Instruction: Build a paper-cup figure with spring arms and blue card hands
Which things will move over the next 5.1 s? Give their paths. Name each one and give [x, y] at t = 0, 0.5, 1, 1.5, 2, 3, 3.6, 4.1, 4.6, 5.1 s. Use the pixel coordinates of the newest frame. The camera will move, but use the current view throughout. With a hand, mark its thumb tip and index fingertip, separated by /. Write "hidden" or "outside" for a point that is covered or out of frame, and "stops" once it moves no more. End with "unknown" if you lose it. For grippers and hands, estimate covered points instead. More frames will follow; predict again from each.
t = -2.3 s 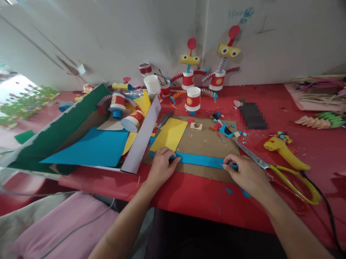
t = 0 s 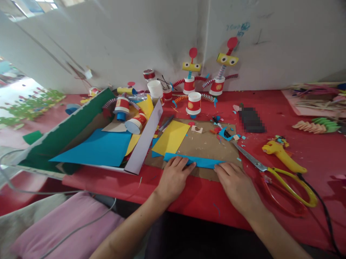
folded blue card strip: [199, 163] [198, 162] [198, 162] [199, 164] [199, 165] [202, 165] [203, 157] [199, 169] [201, 165] [204, 167]
left hand: [187, 169]/[195, 164] [190, 176]/[192, 162] [187, 171]/[189, 162] [186, 166]/[189, 163] [187, 167]/[190, 169] [174, 163]/[179, 159] [194, 168]/[192, 164] [191, 173]/[191, 174] [201, 161]/[202, 162] [202, 161]/[204, 160]
right hand: [221, 173]/[215, 169] [217, 177]/[214, 166] [214, 177]/[210, 167] [221, 173]/[212, 164] [214, 174]/[212, 173] [222, 167]/[222, 166] [223, 180]/[224, 187] [223, 165]/[222, 155] [218, 162]/[217, 164] [222, 163]/[222, 163]

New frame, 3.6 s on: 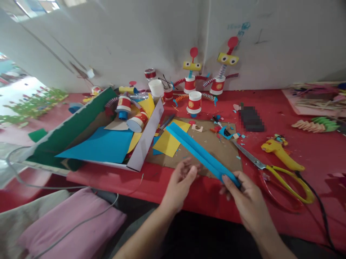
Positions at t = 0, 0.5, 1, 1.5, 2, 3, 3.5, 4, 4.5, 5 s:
folded blue card strip: [202, 155] [198, 166] [201, 162] [203, 165] [194, 164] [194, 164] [196, 164] stops
left hand: [194, 165]/[191, 162] [190, 170]/[191, 171] [200, 159]/[201, 160] [202, 159]/[203, 158] [186, 158]/[189, 158] [173, 170]/[176, 160] [181, 167]/[181, 166] [181, 162]/[178, 165] [179, 160]/[178, 162] [168, 160]/[178, 159]
right hand: [221, 177]/[222, 184] [222, 162]/[221, 153] [217, 160]/[216, 162] [221, 161]/[221, 161] [204, 177]/[203, 161] [212, 172]/[207, 164] [218, 168]/[211, 167] [214, 164]/[219, 167] [216, 164]/[221, 165] [226, 163]/[217, 159]

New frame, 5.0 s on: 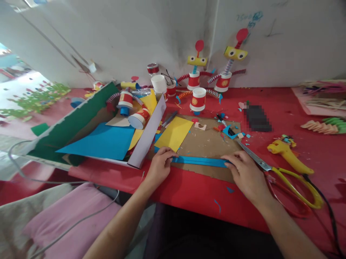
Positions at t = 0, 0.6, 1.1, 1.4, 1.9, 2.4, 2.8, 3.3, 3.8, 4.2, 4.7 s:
folded blue card strip: [200, 161] [197, 161] [199, 161] [204, 157] [210, 157] [203, 156] [206, 159] [206, 160] [207, 162] stops
left hand: [169, 158]/[180, 157] [190, 175]/[188, 158] [177, 160]/[178, 157] [203, 159]/[206, 155] [233, 146]/[226, 147] [222, 141]/[214, 146] [224, 143]/[218, 147] [224, 143]/[220, 146] [226, 144]/[223, 148] stops
right hand: [230, 163]/[220, 158] [215, 176]/[213, 162] [219, 164]/[217, 165] [220, 159]/[218, 159] [224, 132]/[224, 138] [218, 133]/[218, 140] [218, 133]/[220, 141] [221, 131]/[223, 138] [224, 129]/[226, 138] [222, 129]/[223, 136] [222, 130]/[222, 137]

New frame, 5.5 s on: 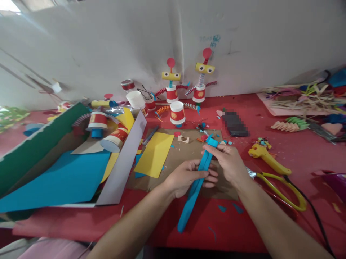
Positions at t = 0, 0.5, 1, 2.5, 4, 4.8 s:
folded blue card strip: [197, 185] [200, 178] [210, 161] [193, 184] [186, 158] [194, 182]
left hand: [216, 173]/[214, 168] [214, 173]/[214, 167] [210, 178]/[211, 175] [179, 196]/[174, 174] [186, 143]/[183, 147] [205, 161]/[205, 165]
right hand: [203, 144]/[205, 150] [211, 141]/[213, 149] [224, 133]/[226, 142] [206, 204]/[200, 184] [184, 164]/[191, 167] [201, 152]/[202, 154]

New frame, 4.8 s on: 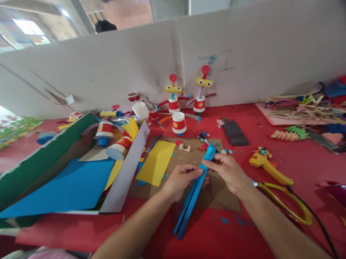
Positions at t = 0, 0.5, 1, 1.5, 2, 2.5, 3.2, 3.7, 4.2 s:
folded blue card strip: [195, 191] [192, 192] [188, 195] [188, 197] [189, 196] [188, 199] [189, 201] [186, 204] [184, 204]
left hand: [206, 170]/[206, 174] [206, 171]/[202, 174] [203, 166]/[202, 169] [203, 165]/[199, 169] [203, 163]/[200, 169] [204, 165]/[201, 171] [208, 169]/[204, 175] stops
right hand: [202, 160]/[203, 163] [204, 157]/[205, 156] [201, 160]/[202, 156] [199, 161]/[200, 151] [202, 159]/[204, 151] [205, 158]/[208, 158] [208, 166]/[214, 163] [206, 168]/[210, 163] [204, 168]/[209, 163]

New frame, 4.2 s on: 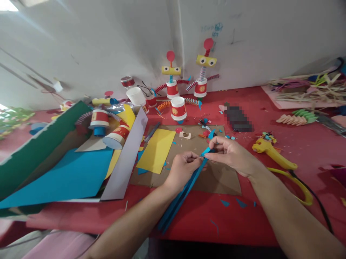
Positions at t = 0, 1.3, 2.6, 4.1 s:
folded blue card strip: [185, 190] [199, 174] [227, 149] [196, 168]
left hand: [208, 156]/[203, 162] [217, 171]/[214, 167] [211, 178]/[221, 168] [188, 169]/[193, 165]
right hand: [205, 155]/[211, 150] [216, 136]/[218, 136] [242, 121]/[243, 123] [219, 167]/[211, 162]

